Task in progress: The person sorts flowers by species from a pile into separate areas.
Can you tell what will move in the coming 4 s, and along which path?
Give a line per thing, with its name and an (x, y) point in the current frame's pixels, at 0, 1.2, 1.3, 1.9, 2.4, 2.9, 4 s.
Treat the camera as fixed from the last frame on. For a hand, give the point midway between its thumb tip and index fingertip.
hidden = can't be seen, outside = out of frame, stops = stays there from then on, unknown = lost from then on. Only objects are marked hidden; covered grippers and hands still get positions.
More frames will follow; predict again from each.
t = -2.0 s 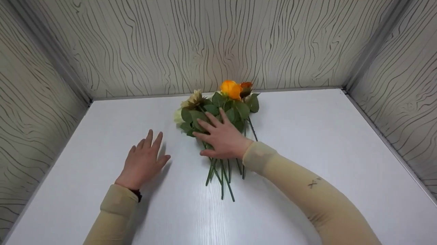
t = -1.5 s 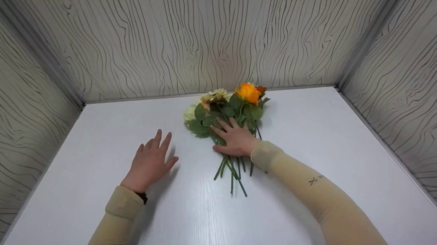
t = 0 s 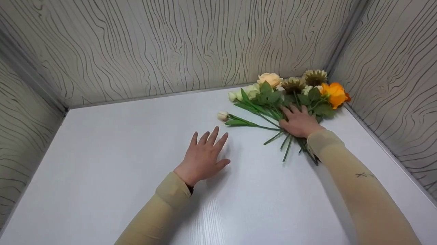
pile of mixed flowers: (290, 109) (276, 93) stops
orange-yellow rose: (320, 108) (323, 107) (322, 107) (325, 93) (256, 95) (235, 105) (226, 107)
dark orange sunflower: (345, 99) hidden hidden hidden (326, 103) stops
left hand: (234, 154) (233, 148) (233, 148) (233, 147) (237, 147) (237, 152) (225, 151)
right hand: (286, 119) (321, 118) (320, 117) (324, 100) (262, 106) (241, 115) (241, 113)

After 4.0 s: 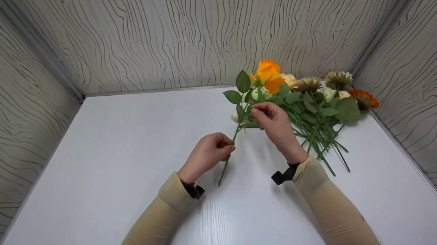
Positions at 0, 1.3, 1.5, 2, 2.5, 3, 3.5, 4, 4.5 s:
orange-yellow rose: (244, 112) (99, 127) stops
cream sunflower: (313, 106) (313, 106) (313, 106) (313, 106) (313, 106) (317, 108) (308, 97) (258, 92) (266, 102)
left hand: (238, 153) (102, 155) (116, 142) (212, 135) (266, 159) (265, 161) (261, 154) (264, 154) (263, 166)
right hand: (257, 115) (249, 124) (249, 124) (292, 121) (333, 134) (333, 134) (312, 118) (264, 119) (266, 118)

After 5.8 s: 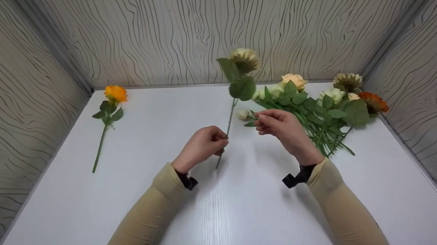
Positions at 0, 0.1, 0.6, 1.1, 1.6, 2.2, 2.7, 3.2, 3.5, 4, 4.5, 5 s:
cream sunflower: (234, 102) (214, 103) (172, 112) stops
dark orange sunflower: (358, 117) (358, 117) (358, 117) (358, 117) (358, 117) (355, 122) (359, 124) (376, 108) (338, 101) (274, 95) (267, 97) (270, 99)
left hand: (232, 147) (214, 144) (175, 148) (176, 146) (221, 140) (279, 167) (282, 173) (281, 171) (276, 160) (267, 148) (265, 155) (266, 155)
right hand: (263, 123) (263, 123) (260, 126) (261, 128) (310, 123) (356, 136) (356, 135) (373, 119) (340, 111) (273, 111) (268, 114) (273, 110)

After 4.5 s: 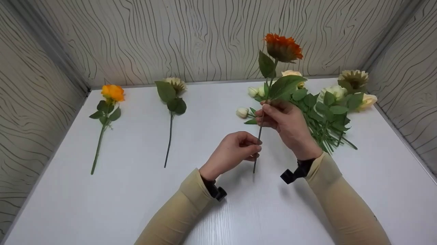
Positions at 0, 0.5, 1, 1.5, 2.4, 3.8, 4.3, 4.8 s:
dark orange sunflower: (268, 95) (271, 97) (267, 100) (231, 96) (180, 112) stops
white rose: (329, 114) (329, 114) (329, 114) (329, 114) (329, 114) (329, 117) (323, 118) (333, 90)
left hand: (266, 153) (267, 153) (264, 150) (224, 139) (172, 143) (283, 166) (281, 167) (278, 157)
right hand: (268, 112) (273, 108) (269, 111) (267, 111) (264, 113) (332, 135) (330, 134) (328, 109)

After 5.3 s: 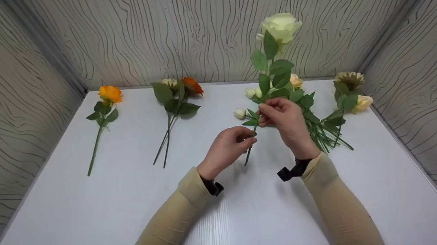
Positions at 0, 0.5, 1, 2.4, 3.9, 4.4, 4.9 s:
white rose: (265, 87) (259, 90) (258, 93) (117, 112) (118, 123) stops
peach rose: (337, 114) (337, 114) (337, 114) (337, 114) (336, 117) (334, 116) (307, 93)
left hand: (261, 144) (261, 146) (258, 142) (119, 146) (241, 151) (279, 159) (272, 147)
right hand: (267, 112) (263, 111) (261, 114) (248, 121) (329, 127) (332, 123) (304, 106)

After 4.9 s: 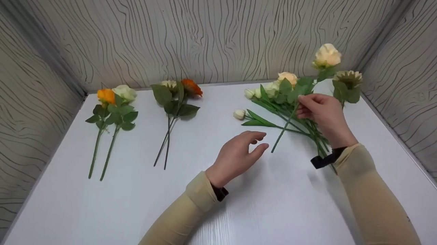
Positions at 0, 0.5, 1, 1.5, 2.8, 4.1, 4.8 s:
peach rose: (305, 93) (263, 98) (263, 100) (262, 100) (104, 122) (106, 125) (106, 125)
left hand: (271, 147) (261, 141) (262, 145) (262, 143) (107, 152) (258, 158) (280, 173)
right hand: (303, 106) (265, 112) (269, 109) (268, 110) (262, 112) (344, 119) (352, 127)

